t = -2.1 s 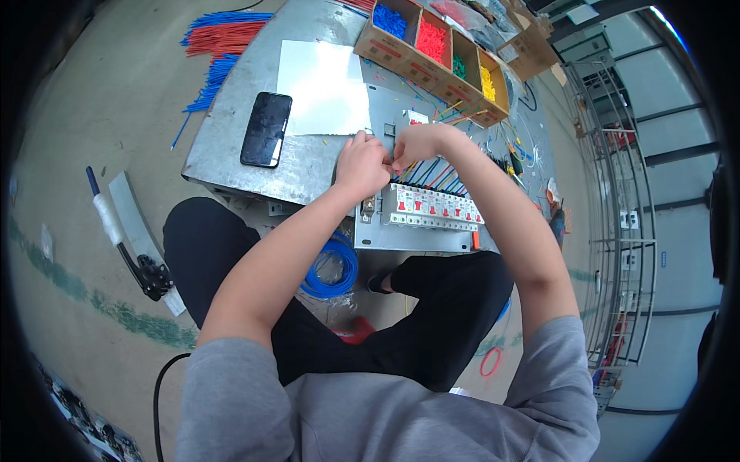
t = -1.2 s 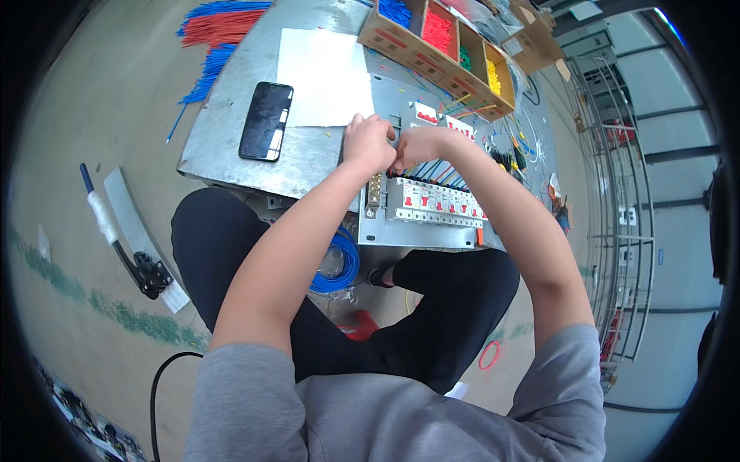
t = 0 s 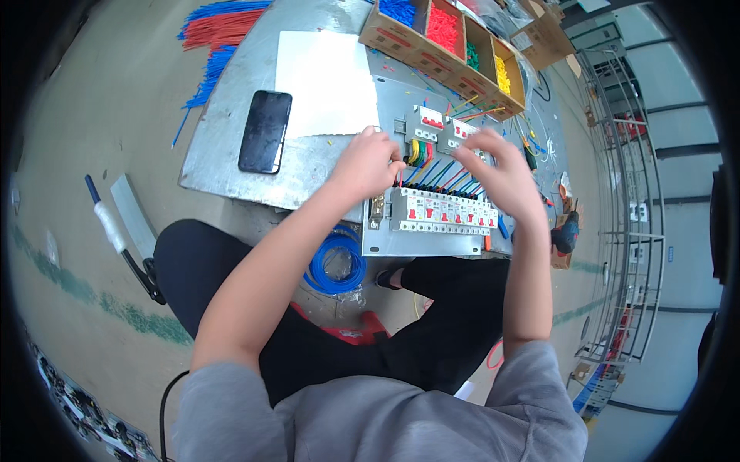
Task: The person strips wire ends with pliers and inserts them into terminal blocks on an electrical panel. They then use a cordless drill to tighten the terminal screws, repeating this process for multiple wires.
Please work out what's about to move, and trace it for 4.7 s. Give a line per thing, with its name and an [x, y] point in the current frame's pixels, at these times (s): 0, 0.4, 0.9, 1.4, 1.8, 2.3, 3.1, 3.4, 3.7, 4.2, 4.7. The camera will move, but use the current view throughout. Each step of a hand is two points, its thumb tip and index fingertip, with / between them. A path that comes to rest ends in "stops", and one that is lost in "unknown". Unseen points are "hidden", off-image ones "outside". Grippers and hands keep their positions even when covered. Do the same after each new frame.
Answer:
cordless drill: [565, 236] [565, 236] [565, 236] [555, 205] [577, 192] [470, 154] [436, 156] [447, 156] [476, 155] [587, 163] [573, 209]
short red wire: [400, 178] [394, 176] [394, 185] [398, 190] [400, 189] [404, 188] [406, 189] [406, 187] [404, 179] [394, 184] [385, 183]
left hand: [398, 165]/[393, 158] [394, 169]/[385, 175] [399, 175]/[390, 184] [400, 179]/[391, 191] [400, 178]/[391, 189] [405, 175]/[401, 184] [408, 176]/[402, 183] [407, 175]/[401, 181] [392, 159]/[394, 162] [386, 178]/[394, 175] [376, 173]/[384, 170]
right hand: [459, 157]/[462, 155] [528, 258]/[526, 270] [543, 254]/[553, 242] [563, 235]/[561, 228] [587, 244]/[587, 229] [517, 234]/[518, 225] [504, 225]/[497, 197] [506, 214]/[506, 188] [510, 217]/[509, 194] [546, 202]/[556, 172] [558, 206]/[559, 210]

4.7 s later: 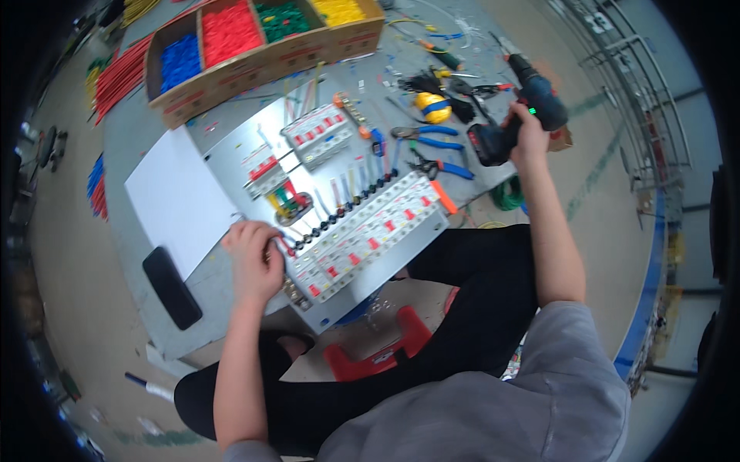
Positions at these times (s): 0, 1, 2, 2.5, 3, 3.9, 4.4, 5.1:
cordless drill: [528, 109] [525, 128] stops
short blue wire: [290, 236] [290, 236] [283, 227] [283, 219] [280, 239] [292, 227] [293, 232] [295, 225]
left hand: [272, 244]/[276, 235] [301, 238]/[276, 211] [298, 229]/[287, 218] [298, 229]/[292, 227] [297, 227]/[293, 221] [290, 228]/[289, 224] [287, 226]/[288, 217] [290, 222]/[301, 215]
right hand: [511, 101]/[516, 104] [394, 189]/[388, 172] [278, 194]/[287, 191] [275, 194]/[287, 195] [309, 236]/[303, 233] [304, 227]/[315, 227] [309, 237]/[316, 235] [308, 222]/[312, 226]

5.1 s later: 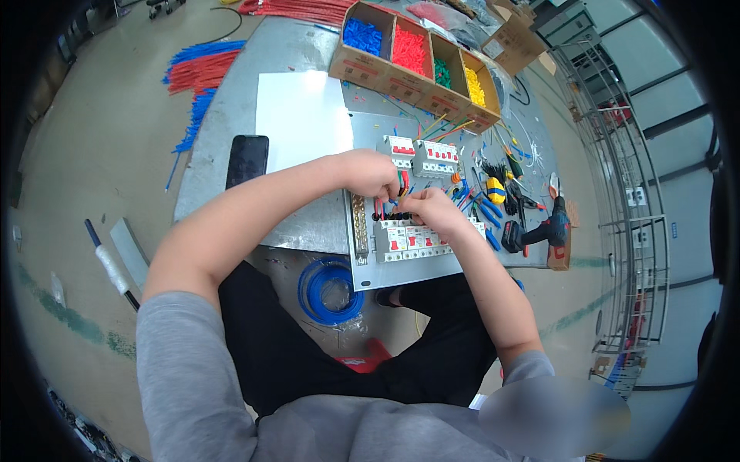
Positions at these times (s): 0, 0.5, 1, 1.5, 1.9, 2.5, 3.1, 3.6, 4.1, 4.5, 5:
cordless drill: [548, 230] [548, 230] [548, 230] [548, 230] [548, 230] [564, 242] [524, 260] [495, 240] [482, 227] [549, 223] [557, 235]
short blue wire: [393, 200] [393, 203] [395, 202] [394, 205] [392, 218] [392, 221] [396, 224] [396, 226] [397, 227] [389, 213] [383, 219]
left hand: [381, 198]/[389, 200] [383, 197]/[392, 197] [379, 194]/[387, 195] [384, 196]/[392, 199] [390, 212]/[387, 214] [387, 214]/[385, 219] [393, 216]/[391, 219] [394, 214]/[392, 220] [395, 214]/[394, 218] [381, 184]/[382, 194] [384, 212]/[374, 212]
right hand: [399, 206]/[395, 212] [401, 211]/[398, 213] [397, 213]/[399, 209] [398, 217]/[398, 219] [538, 258]/[529, 269] [559, 234]/[558, 232] [532, 293]/[533, 257] [504, 269]/[503, 249] [501, 251]/[502, 227] [552, 231]/[544, 205] [546, 235]/[553, 229]

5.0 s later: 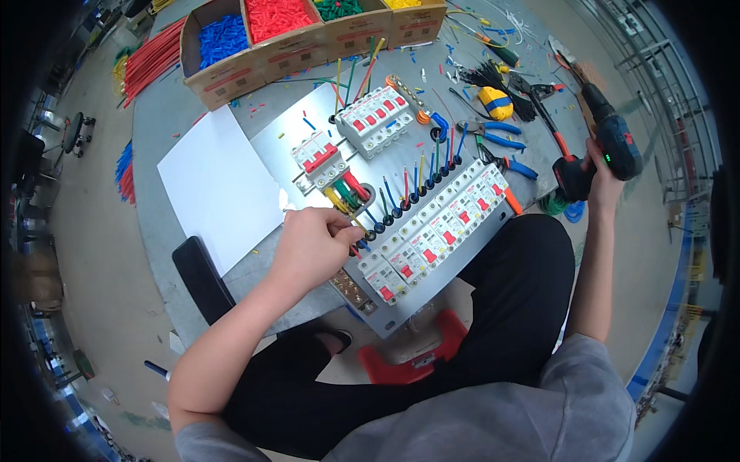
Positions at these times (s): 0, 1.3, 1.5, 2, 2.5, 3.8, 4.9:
short yellow wire: [362, 225] [362, 225] [356, 222] [356, 215] [356, 213] [363, 228] [372, 212]
left hand: [358, 233]/[349, 235] [366, 228]/[349, 213] [370, 226]/[352, 221] [367, 221]/[358, 224] [370, 221]/[356, 224] [363, 216]/[360, 216] [356, 204]/[344, 198]
right hand: [589, 140]/[594, 126] [497, 200]/[490, 174] [359, 210]/[361, 195] [351, 188]/[357, 188] [349, 187]/[354, 187] [382, 233]/[385, 227] [370, 208]/[387, 205]

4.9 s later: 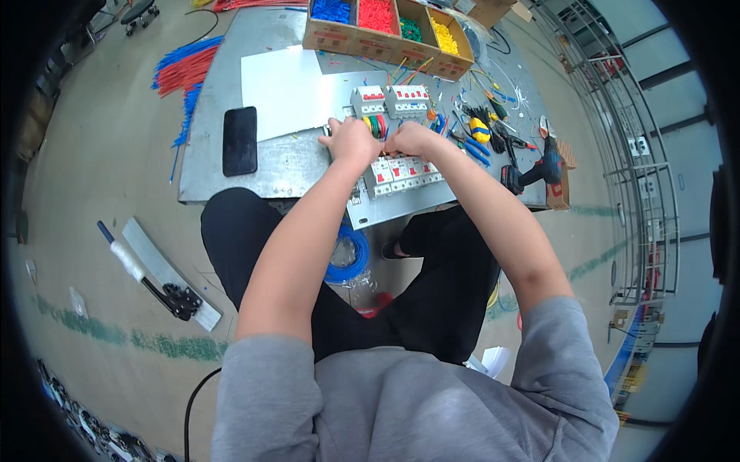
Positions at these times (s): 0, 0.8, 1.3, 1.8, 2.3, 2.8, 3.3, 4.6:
left hand: [372, 146]/[365, 141] [373, 146]/[377, 149] [378, 149]/[383, 152] [379, 145]/[384, 145] [379, 143]/[390, 140] [377, 140]/[387, 139] stops
right hand: [381, 150]/[391, 156] [385, 155]/[388, 160] [396, 162]/[399, 167] [397, 150]/[394, 157] [401, 153]/[400, 159] [393, 156]/[391, 157] [388, 149]/[396, 156] [378, 144]/[390, 160]

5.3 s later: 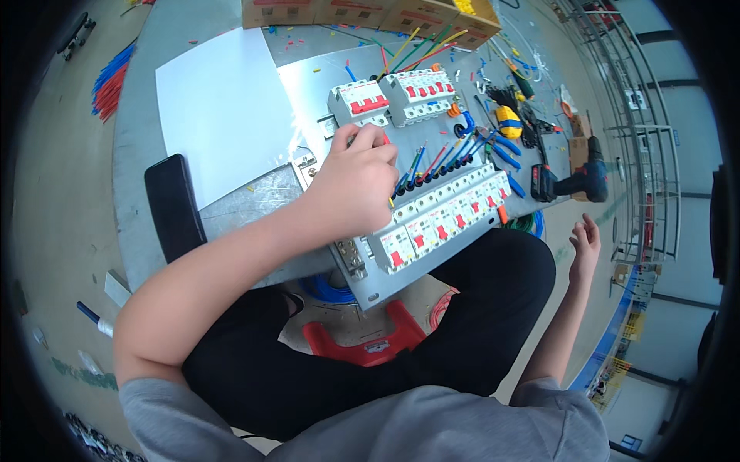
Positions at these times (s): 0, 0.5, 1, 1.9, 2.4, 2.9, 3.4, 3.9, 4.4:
cordless drill: [582, 181] [588, 175] [589, 256] [510, 232] [526, 221] [611, 172] [579, 177] [589, 179] [589, 179]
short yellow wire: [392, 203] [393, 209] [392, 204] [395, 206] [388, 201] [383, 189] stops
left hand: [376, 191]/[378, 194] [380, 200]/[381, 201] [383, 195]/[384, 200] [385, 193]/[385, 193] [382, 190]/[382, 189] [355, 169]/[369, 165] [348, 174]/[353, 162] [378, 202]/[368, 180] [375, 194]/[351, 130]
right hand: [580, 222]/[583, 214] [591, 174]/[589, 168] [587, 259]/[599, 230] [538, 262]/[545, 219] [572, 225]/[547, 171] [601, 162]/[601, 145] [572, 169]/[574, 165] [505, 202]/[506, 177] [392, 164]/[393, 161]

